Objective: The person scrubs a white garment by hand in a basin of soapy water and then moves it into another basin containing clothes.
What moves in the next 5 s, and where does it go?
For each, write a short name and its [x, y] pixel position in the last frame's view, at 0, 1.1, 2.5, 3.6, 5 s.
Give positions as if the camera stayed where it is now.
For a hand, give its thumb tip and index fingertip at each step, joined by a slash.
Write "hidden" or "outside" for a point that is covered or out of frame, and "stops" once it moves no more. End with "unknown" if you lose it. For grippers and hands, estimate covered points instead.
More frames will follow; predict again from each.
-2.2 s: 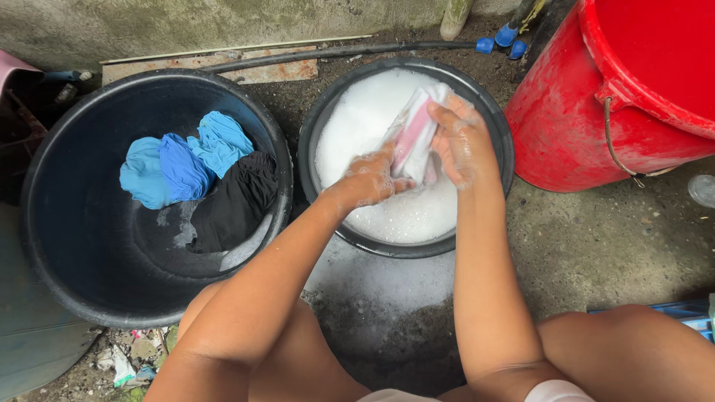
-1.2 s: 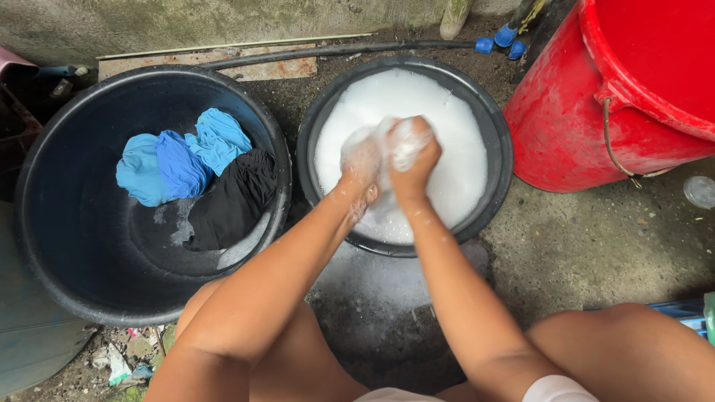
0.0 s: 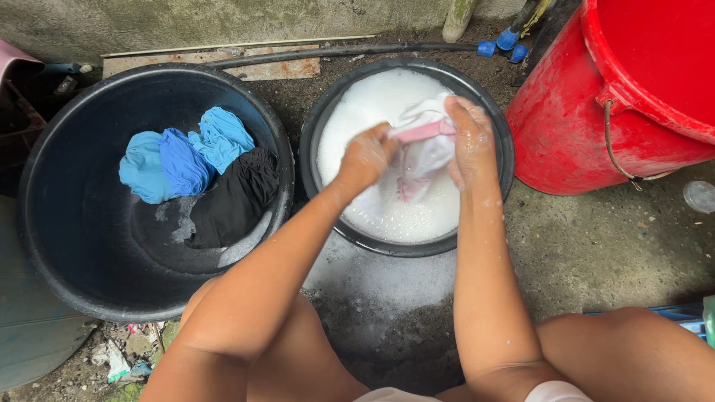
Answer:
white garment with pink trim: [418, 148] [400, 160] [401, 171] [401, 171] [398, 156]
left hand: [396, 140]/[398, 147] [394, 128]/[392, 132] [398, 156]/[388, 131] [408, 141]/[409, 152] [388, 108]/[394, 112]
right hand: [450, 100]/[438, 98] [408, 126]/[419, 119] [409, 130]/[420, 150] [400, 119]/[409, 116] [416, 135]/[418, 136]

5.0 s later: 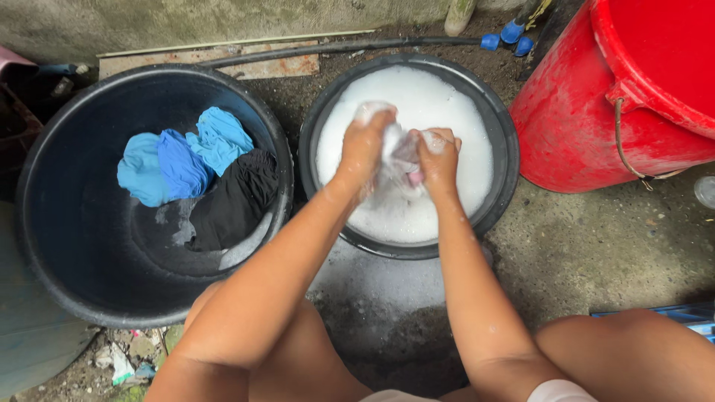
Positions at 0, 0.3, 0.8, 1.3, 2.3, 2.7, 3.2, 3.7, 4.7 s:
white garment with pink trim: [399, 156] [380, 146] [400, 135] [390, 176] [406, 171] [417, 150] [420, 145] [419, 142] [377, 164]
left hand: [388, 108]/[395, 111] [371, 89]/[384, 99] [348, 93]/[357, 102] [377, 144]/[361, 144] [403, 127]/[400, 133] [410, 168]/[383, 131] [407, 140]/[409, 143] [408, 153]/[409, 143] [394, 130]/[398, 144]
right hand: [417, 134]/[420, 135] [420, 135]/[406, 161] [471, 106]/[454, 102] [419, 138]/[423, 132] [432, 126]/[430, 126] [457, 108]/[445, 109] [443, 105]/[437, 99] [440, 102]/[430, 92] [374, 129]/[381, 142]

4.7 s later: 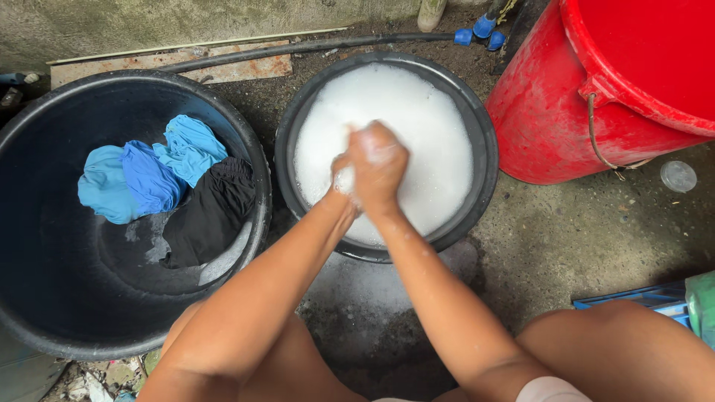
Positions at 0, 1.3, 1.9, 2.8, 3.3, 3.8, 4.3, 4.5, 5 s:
white garment with pink trim: [355, 168] [366, 154] [349, 154] [358, 133] [342, 159] [369, 163] [352, 173] [347, 163] [373, 167]
left hand: [370, 131]/[375, 146] [364, 125]/[356, 136] [357, 136]/[366, 136] [360, 122]/[360, 116] [360, 135]/[368, 141] [364, 113]/[366, 130] [354, 133]/[367, 144] [356, 137]/[368, 149] [367, 107]/[371, 126]
right hand: [350, 132]/[358, 145] [385, 153]/[387, 142] [331, 127]/[338, 135] [357, 153]/[371, 147] [322, 141]/[334, 139] [387, 128]/[387, 132] [343, 141]/[333, 128] [337, 128]/[341, 141] [391, 136]/[389, 142]

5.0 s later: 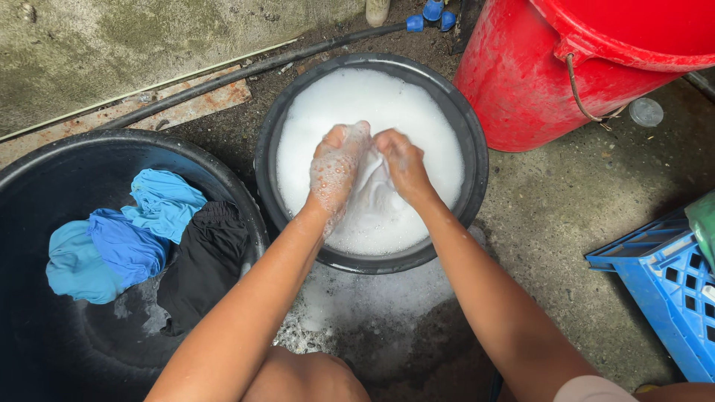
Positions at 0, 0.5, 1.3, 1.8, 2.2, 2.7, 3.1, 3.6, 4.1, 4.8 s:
white garment with pink trim: [372, 179] [371, 178] [367, 185] [370, 165] [338, 171] [354, 168] [345, 177] [355, 164] [350, 171] [350, 171]
left hand: [359, 123]/[365, 140] [347, 157]/[359, 163] [366, 137]/[362, 147] [359, 160]/[352, 158] [328, 141]/[353, 151] [319, 110]/[336, 121] [335, 129]/[346, 133] [325, 120]/[330, 128] [328, 125]/[327, 135] [332, 144]/[343, 142]
right hand: [380, 143]/[378, 149] [313, 173]/[314, 171] [369, 142]/[354, 138] [386, 108]/[385, 111] [328, 140]/[324, 142] [360, 103]/[372, 125] [321, 157]/[321, 149] [365, 128]/[364, 128] [350, 144]/[358, 138] [345, 147]/[333, 138]

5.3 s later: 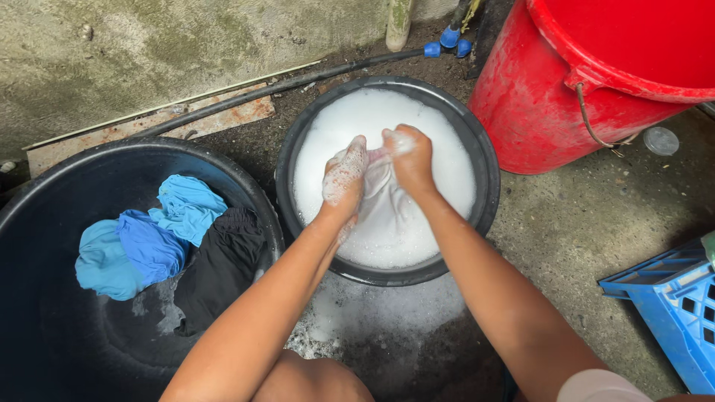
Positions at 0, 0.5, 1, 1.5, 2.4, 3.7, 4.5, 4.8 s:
white garment with pink trim: [381, 188] [385, 181] [373, 189] [380, 184] [382, 190] [351, 167] [366, 189] [377, 177]
left hand: [360, 141]/[379, 152] [371, 148]/[370, 162] [365, 150]/[378, 160] [386, 155]/[379, 162] [384, 165]/[378, 156] [322, 120]/[324, 122] [359, 159]/[360, 167] [316, 141]/[308, 145]
right hand: [384, 132]/[390, 145] [398, 128]/[393, 134] [359, 151]/[358, 142] [381, 151]/[389, 155] [381, 141]/[388, 149] [356, 204]/[364, 188] [377, 160]/[387, 169] [427, 131]/[422, 135]

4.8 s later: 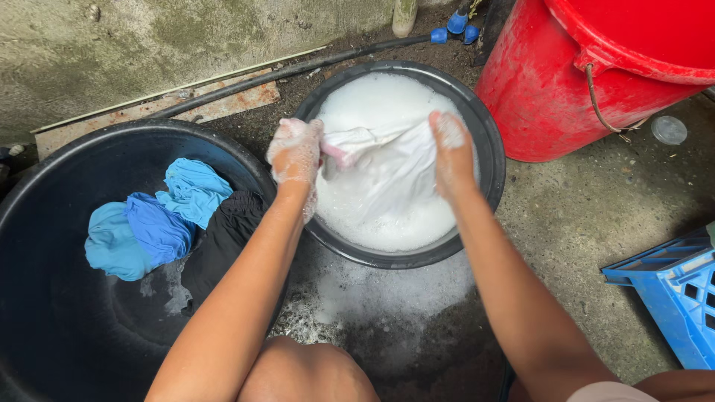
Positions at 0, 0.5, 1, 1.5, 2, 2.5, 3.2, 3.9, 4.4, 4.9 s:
white garment with pink trim: [382, 162] [385, 118] [382, 184] [383, 193] [371, 163] [369, 164] [384, 168] [370, 161] [360, 170] [379, 173]
left hand: [321, 125]/[314, 129] [239, 6]/[229, 30] [362, 174]/[351, 164] [363, 191]/[360, 190] [367, 124]/[366, 123] [368, 130]/[377, 137] [381, 129]/[371, 126] [368, 147]/[373, 149] [340, 109]/[336, 115] [368, 135]/[371, 132]
right hand: [433, 116]/[428, 120] [469, 19]/[481, 30] [389, 193]/[404, 146] [404, 206]/[404, 192] [379, 139]/[372, 141] [337, 143]/[342, 136] [378, 133]/[379, 133] [360, 137]/[363, 145] [372, 157]/[369, 163] [368, 132]/[368, 127]

